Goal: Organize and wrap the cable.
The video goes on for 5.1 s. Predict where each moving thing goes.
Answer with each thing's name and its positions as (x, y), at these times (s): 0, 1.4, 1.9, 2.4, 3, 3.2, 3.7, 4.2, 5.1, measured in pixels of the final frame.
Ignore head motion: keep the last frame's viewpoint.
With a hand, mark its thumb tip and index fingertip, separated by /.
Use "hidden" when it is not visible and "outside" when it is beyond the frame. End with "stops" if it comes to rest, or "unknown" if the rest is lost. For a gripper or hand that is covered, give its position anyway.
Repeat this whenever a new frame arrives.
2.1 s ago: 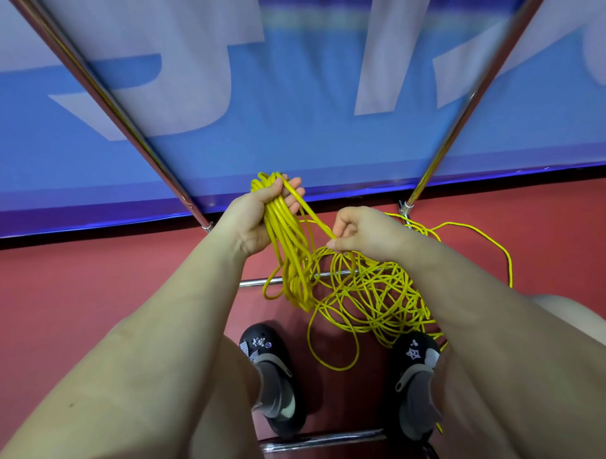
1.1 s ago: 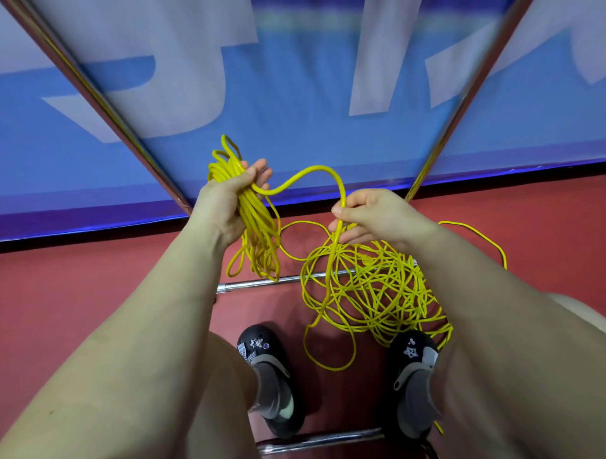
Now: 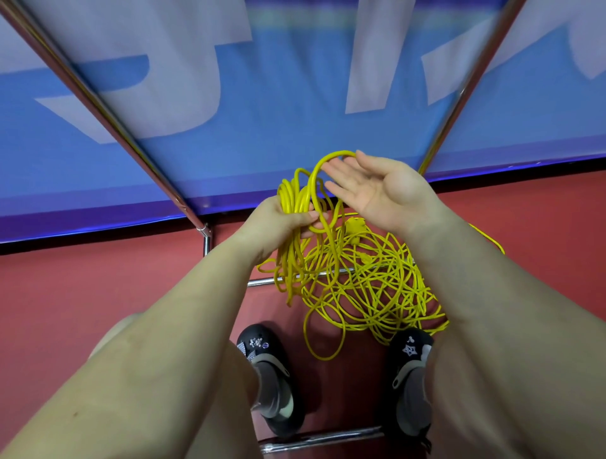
yellow extension cable: (298, 232) (266, 228) (294, 235) (290, 239) (275, 228) (262, 228) (279, 239) (284, 233) (277, 245)
left hand: (316, 214)/(318, 210) (270, 180)/(268, 180) (311, 207)/(317, 208) (298, 199)/(303, 197) (267, 181)/(271, 177) (253, 174)/(258, 172) (283, 184)/(290, 191) (302, 198)/(313, 204) (287, 199)/(290, 205)
right hand: (349, 159)/(335, 158) (322, 193)/(317, 201) (362, 170)/(354, 173) (304, 238)/(308, 235) (319, 252)/(326, 256) (325, 233)/(318, 233) (334, 174)/(334, 177) (365, 170)/(360, 168) (292, 254)/(297, 246)

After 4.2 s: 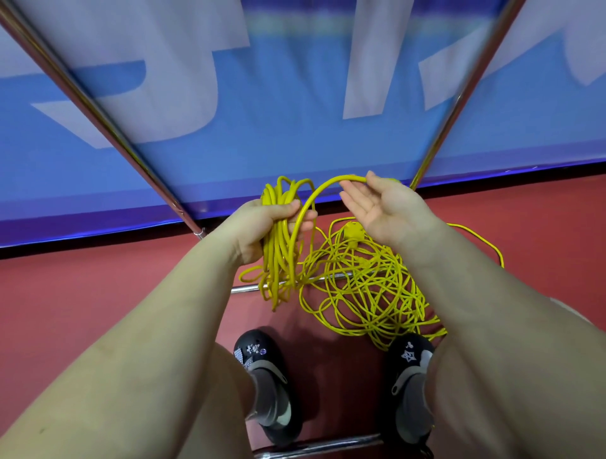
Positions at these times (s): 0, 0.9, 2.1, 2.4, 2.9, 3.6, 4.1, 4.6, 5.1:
yellow extension cable: (281, 238) (274, 251) (238, 268) (228, 265) (211, 261) (224, 254) (259, 250) (305, 275) (294, 271)
left hand: (300, 204)/(310, 209) (284, 204)/(287, 211) (227, 212)/(233, 216) (224, 214)/(238, 221) (194, 214)/(196, 207) (235, 220)/(226, 214) (279, 224)/(279, 219) (324, 262)/(326, 255) (305, 232)/(306, 232)
right hand: (362, 176)/(358, 174) (290, 260)/(294, 252) (326, 272)/(340, 278) (328, 232)/(328, 252) (339, 282)/(349, 282) (333, 216)/(321, 225) (377, 191)/(366, 196) (399, 192)/(386, 183) (336, 254)/(329, 259)

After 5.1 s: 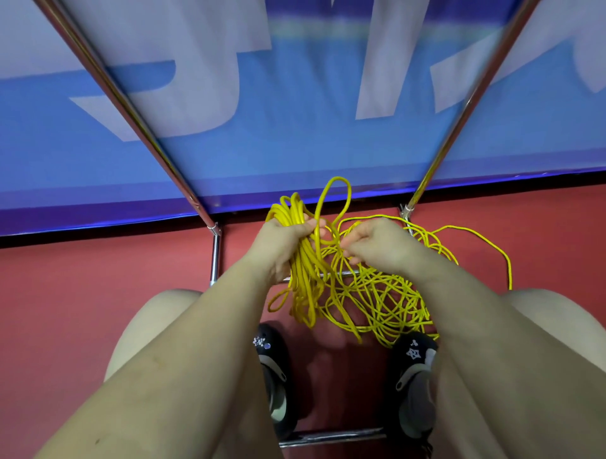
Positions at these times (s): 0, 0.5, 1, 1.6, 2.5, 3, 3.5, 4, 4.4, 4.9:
yellow extension cable: (305, 258) (294, 254) (265, 245) (310, 257) (278, 253) (271, 256) (292, 262) (292, 248) (251, 246) (255, 236)
left hand: (316, 223)/(318, 222) (289, 208)/(295, 206) (273, 205)/(280, 211) (325, 239)/(329, 239) (285, 212)/(291, 215) (271, 203)/(275, 204) (293, 203)/(303, 205) (283, 193)/(290, 196) (242, 194)/(247, 190) (266, 210)/(268, 199)
right hand: (346, 245)/(339, 249) (328, 267)/(328, 254) (333, 222)/(335, 215) (370, 188)/(364, 197) (322, 273)/(329, 270) (333, 220)/(323, 214) (324, 221)/(311, 204) (323, 278)/(334, 285) (350, 249)/(356, 247) (343, 201)/(340, 209)

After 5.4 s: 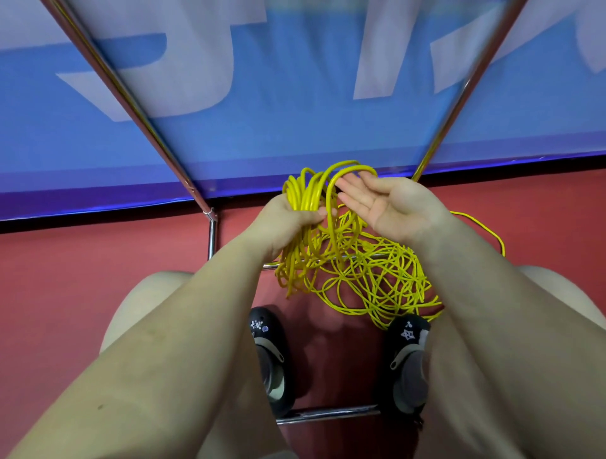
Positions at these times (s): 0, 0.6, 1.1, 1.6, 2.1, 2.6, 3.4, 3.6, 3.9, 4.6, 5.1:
yellow extension cable: (306, 227) (293, 232) (262, 225) (272, 235) (304, 240) (294, 234) (257, 233) (270, 233) (291, 232) (262, 233) (251, 235)
left hand: (326, 214)/(332, 207) (296, 188)/(303, 186) (250, 177)/(259, 176) (277, 191)/(289, 192) (324, 202)/(330, 200) (295, 187)/(302, 187) (248, 181)/(259, 179) (265, 182)/(283, 180) (288, 182)/(300, 184) (249, 178)/(254, 179) (237, 180)/(239, 182)
right hand: (359, 179)/(346, 168) (327, 248)/(324, 236) (337, 244)/(348, 248) (337, 171)/(328, 179) (369, 165)/(356, 169) (319, 239)/(317, 232) (318, 225)/(318, 236) (310, 215)/(303, 218) (312, 211)/(311, 223) (340, 253)/(353, 257) (349, 224)/(350, 235)

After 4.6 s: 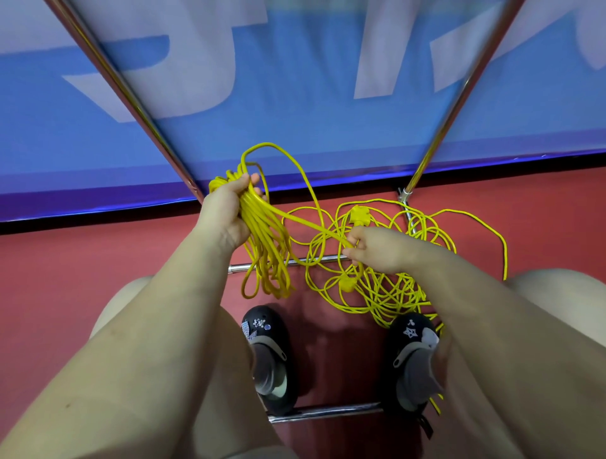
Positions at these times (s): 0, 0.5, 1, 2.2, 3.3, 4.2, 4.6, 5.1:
yellow extension cable: (264, 231) (254, 232) (271, 234) (336, 250) (324, 233) (315, 226) (314, 227) (306, 229)
left hand: (251, 177)/(256, 178) (240, 179)/(241, 181) (278, 185)/(277, 193) (328, 255)/(327, 242) (329, 205)/(326, 201) (318, 198)/(310, 197) (315, 194)/(303, 200) (321, 193)/(311, 201)
right hand: (341, 251)/(354, 254) (350, 221)/(351, 232) (367, 214)/(369, 209) (335, 193)/(327, 193) (344, 178)/(336, 172) (337, 189)/(343, 184) (348, 199)/(349, 204) (314, 206)/(324, 194)

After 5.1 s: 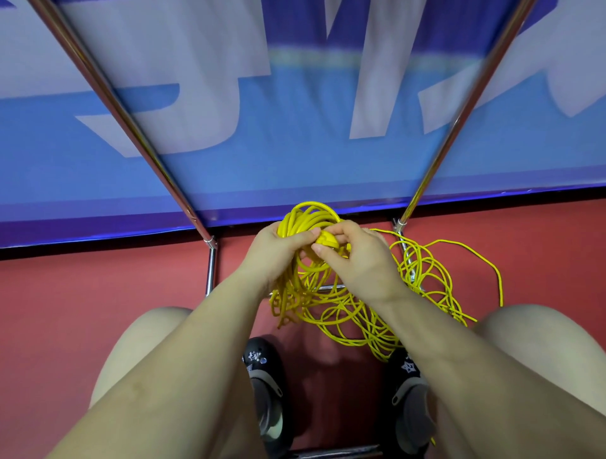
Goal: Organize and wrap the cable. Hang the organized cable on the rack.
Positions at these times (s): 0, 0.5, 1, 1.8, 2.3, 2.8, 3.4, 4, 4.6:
yellow extension cable: (305, 265) (291, 270) (312, 284) (338, 300) (327, 291) (332, 268) outside hidden outside
left hand: (319, 230)/(309, 238) (295, 226)/(269, 226) (312, 263)/(301, 245) (345, 269)/(330, 255) (330, 257)/(317, 232) (335, 183)/(308, 142) unknown
right hand: (312, 243)/(322, 231) (324, 244)/(330, 242) (348, 216)/(350, 217) (339, 225)/(334, 210) (312, 281)/(313, 233) (316, 189)/(329, 150) unknown

